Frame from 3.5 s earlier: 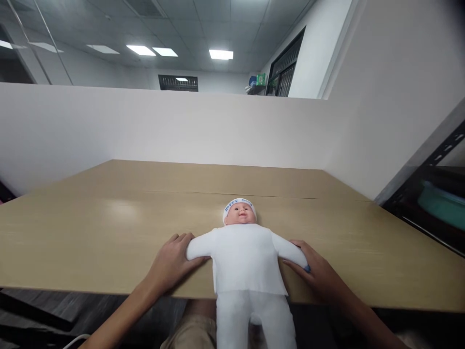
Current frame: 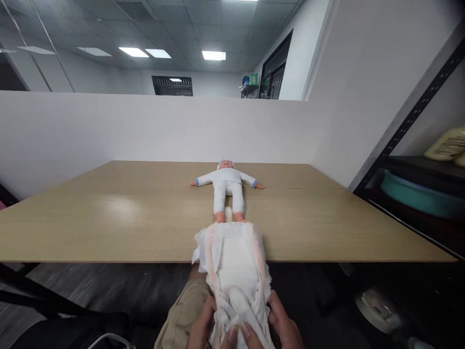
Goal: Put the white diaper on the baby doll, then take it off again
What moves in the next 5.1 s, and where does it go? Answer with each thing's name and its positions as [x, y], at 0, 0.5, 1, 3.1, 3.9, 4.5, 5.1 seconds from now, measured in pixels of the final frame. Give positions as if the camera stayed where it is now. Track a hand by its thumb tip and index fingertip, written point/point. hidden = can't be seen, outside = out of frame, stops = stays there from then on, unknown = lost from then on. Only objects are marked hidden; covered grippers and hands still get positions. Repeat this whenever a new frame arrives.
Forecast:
baby doll in white outfit: [228, 184] [228, 184] [228, 184] [223, 172] [226, 181] stops
white diaper: hidden hidden [228, 255] [228, 202] stops

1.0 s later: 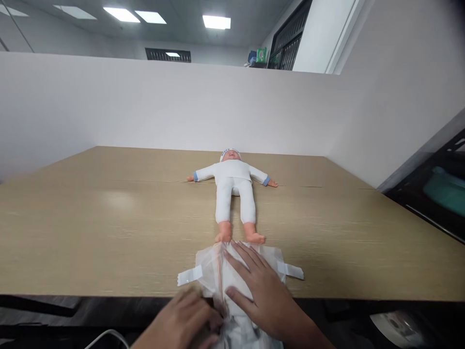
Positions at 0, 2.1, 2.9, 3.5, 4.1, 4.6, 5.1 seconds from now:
baby doll in white outfit: [233, 178] [230, 168] [232, 179] [232, 179] [232, 178] [231, 188] [231, 188]
white diaper: [238, 291] [235, 208] [234, 208] [234, 208] [235, 210] [234, 194] [231, 183]
left hand: [210, 314]/[219, 316] [242, 175]/[249, 162] [210, 222]/[225, 208] [208, 219]/[227, 212] [226, 227]/[223, 214] [223, 188]/[223, 191] [221, 166]/[222, 169]
right hand: [230, 290]/[223, 253] [241, 186]/[240, 192] [266, 212]/[254, 211] [262, 217]/[251, 213] [259, 218]/[250, 207] [254, 195]/[249, 196] [239, 167]/[237, 173]

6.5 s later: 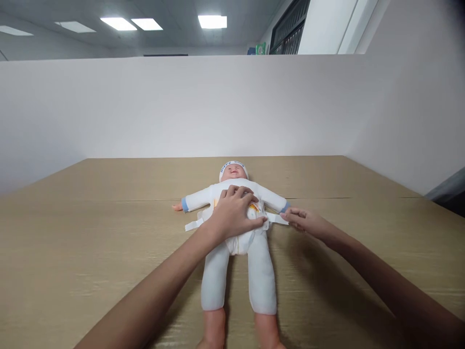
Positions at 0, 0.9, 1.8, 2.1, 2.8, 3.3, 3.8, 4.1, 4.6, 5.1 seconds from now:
left hand: [267, 221]/[260, 205] [230, 207]/[232, 191] [209, 205]/[201, 218] [221, 197]/[224, 210] [208, 198]/[211, 199] [234, 260]/[225, 256] [232, 254]/[226, 257] [232, 253]/[231, 254] [233, 250]/[219, 240] [235, 249]/[228, 245]
right hand: [279, 215]/[292, 225] [260, 232]/[249, 207] [215, 211]/[228, 211] [216, 208]/[229, 212] [240, 207]/[229, 201] [253, 260]/[256, 260] [247, 262]/[246, 258] [251, 259]/[246, 258] [252, 251]/[257, 240] [251, 257]/[252, 254]

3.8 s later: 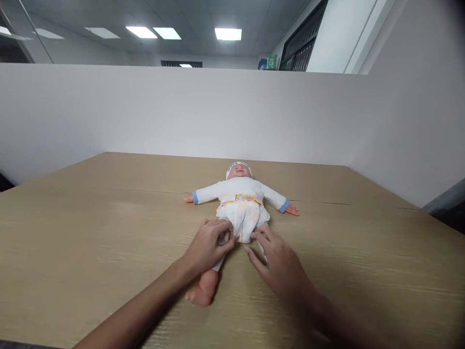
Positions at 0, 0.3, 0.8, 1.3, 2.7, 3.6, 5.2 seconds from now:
baby doll in white outfit: [240, 201] [240, 201] [240, 201] [240, 201] [240, 201] [242, 202] outside
white diaper: [243, 218] [243, 218] [244, 219] [243, 219] [243, 219] [244, 218] outside
left hand: [237, 238]/[231, 241] [236, 237]/[235, 237] [238, 234]/[226, 225] [239, 233]/[233, 231] [235, 227]/[232, 227] [223, 207]/[234, 191] outside
right hand: [249, 247]/[248, 244] [253, 243]/[248, 243] [254, 238]/[259, 229] [253, 241]/[254, 240] [257, 231]/[260, 234] [272, 215]/[261, 196] outside

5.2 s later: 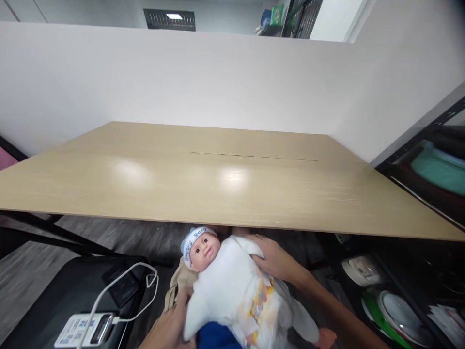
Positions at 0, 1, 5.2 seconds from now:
baby doll in white outfit: [243, 293] [241, 282] [245, 247]
white diaper: [263, 312] [261, 299] hidden
left hand: [189, 340]/[198, 294] [253, 307]/[259, 296] [202, 250]/[198, 218]
right hand: [253, 253]/[242, 241] [259, 253]/[254, 254] [269, 222]/[259, 211]

